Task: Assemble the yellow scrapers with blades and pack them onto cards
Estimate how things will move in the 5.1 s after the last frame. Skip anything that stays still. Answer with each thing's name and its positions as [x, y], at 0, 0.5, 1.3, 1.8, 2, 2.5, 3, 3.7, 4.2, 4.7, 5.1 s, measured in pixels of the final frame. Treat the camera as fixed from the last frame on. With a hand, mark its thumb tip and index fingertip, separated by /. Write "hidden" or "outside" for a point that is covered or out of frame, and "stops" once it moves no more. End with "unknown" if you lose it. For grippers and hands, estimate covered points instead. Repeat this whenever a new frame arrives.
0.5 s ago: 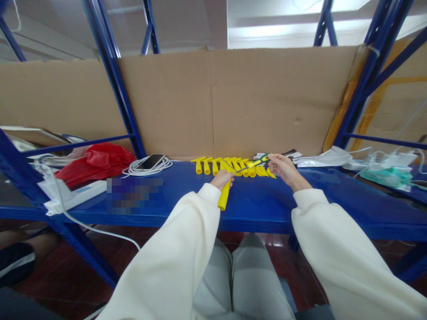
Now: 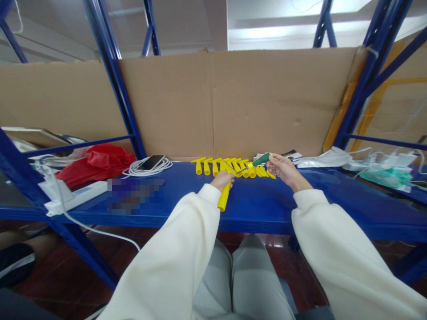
green and yellow screwdriver: [256, 163] [257, 165] [256, 165] [257, 165] [257, 164] [257, 164] [258, 163] [258, 168] [249, 178] stops
left hand: [234, 177]/[236, 175] [235, 177]/[235, 175] [236, 176]/[236, 174] [236, 177]/[235, 175] [236, 177]/[235, 175] [237, 176]/[236, 174] [237, 175]/[237, 174] [234, 174]/[234, 172] [234, 175]/[234, 172] [236, 173]/[235, 168] [228, 168]/[225, 157]
right hand: [265, 155]/[266, 157] [264, 154]/[270, 160] [264, 155]/[269, 159] [265, 154]/[270, 163] [264, 154]/[270, 162] [266, 153]/[269, 158] [267, 151]/[269, 158] [262, 158]/[269, 164] [255, 180]/[260, 178] [269, 171]/[268, 173] [282, 175]/[277, 173]

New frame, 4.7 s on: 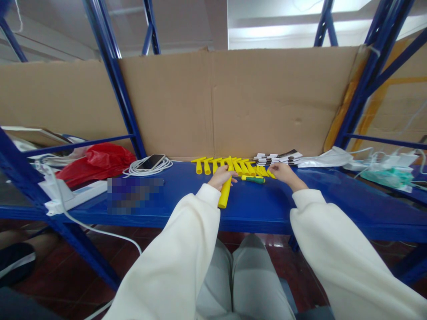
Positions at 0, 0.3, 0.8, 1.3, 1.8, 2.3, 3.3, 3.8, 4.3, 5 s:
yellow plastic scraper: [226, 185] [222, 181] [235, 169] [241, 173] [242, 167] [241, 167] [242, 164] [243, 165] [233, 179] [234, 182]
left hand: [236, 173]/[236, 168] [228, 167]/[226, 157] [233, 173]/[238, 163] [237, 178]/[245, 174] [239, 175]/[246, 170] [239, 175]/[246, 169] [239, 172]/[245, 164] [236, 175]/[248, 166] [241, 170]/[235, 155] [245, 174]/[238, 160]
right hand: [269, 171]/[269, 172] [283, 175]/[278, 173] [281, 175]/[278, 176] [275, 174]/[273, 174] [249, 171]/[250, 173] [249, 171]/[249, 174] [248, 169]/[249, 166] [250, 164]/[250, 165] unknown

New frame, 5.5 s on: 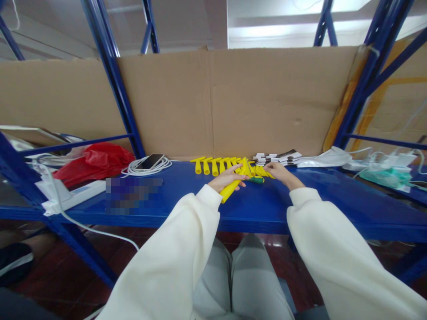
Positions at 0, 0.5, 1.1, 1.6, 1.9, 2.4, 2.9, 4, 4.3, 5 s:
green and yellow screwdriver: [253, 180] [253, 180] [253, 180] [253, 180] [253, 180] [251, 180] [250, 178] [261, 158] stops
left hand: [247, 177]/[241, 163] [249, 178]/[245, 165] [248, 179]/[246, 165] [249, 179]/[245, 164] [249, 177]/[245, 163] [243, 172]/[236, 159] [240, 170]/[231, 159] [238, 172]/[236, 163] stops
right hand: [261, 169]/[263, 172] [248, 166]/[252, 169] [248, 165]/[252, 168] [248, 165]/[249, 167] [248, 164]/[249, 164] [250, 174]/[250, 173] [253, 180]/[254, 176] [265, 148]/[271, 157] stops

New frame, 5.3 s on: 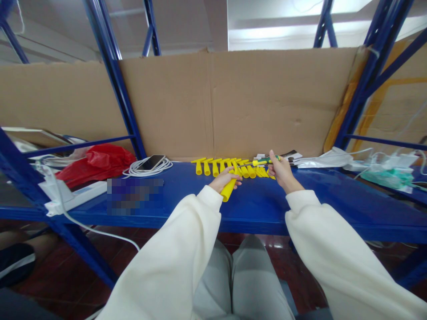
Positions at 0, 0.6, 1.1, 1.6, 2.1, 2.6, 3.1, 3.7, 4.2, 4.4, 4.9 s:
right hand: [267, 146]/[273, 159] [271, 145]/[271, 157] [271, 145]/[267, 152] [269, 147]/[275, 158] [268, 148]/[267, 153] [267, 149]/[273, 158] [266, 150]/[270, 156] [264, 150]/[266, 153] [266, 149]/[271, 158] [267, 148]/[269, 156] [269, 147]/[273, 157]

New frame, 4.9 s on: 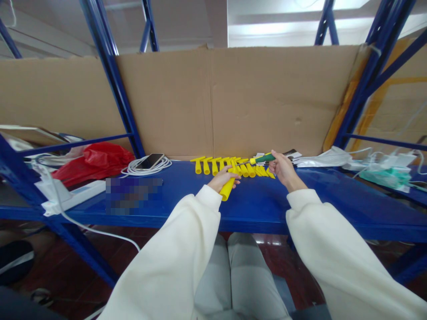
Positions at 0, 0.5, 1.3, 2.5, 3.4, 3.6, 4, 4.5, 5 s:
green and yellow screwdriver: [258, 160] [257, 157] [257, 157] [258, 159] [258, 159] [259, 158] [267, 158] [253, 171] [249, 177]
left hand: [240, 176]/[230, 165] [239, 176]/[230, 165] [238, 176]/[230, 164] [240, 175]/[231, 164] [241, 174]/[230, 162] [239, 172]/[231, 159] [236, 168]/[228, 157] [236, 174]/[231, 161] [235, 168]/[233, 164]
right hand: [269, 147]/[273, 156] [267, 147]/[272, 154] [267, 147]/[271, 153] [266, 147]/[273, 157] [267, 147]/[274, 157] [269, 147]/[273, 155] [278, 147]/[281, 155] [261, 163]/[261, 166] [261, 174]/[261, 177]

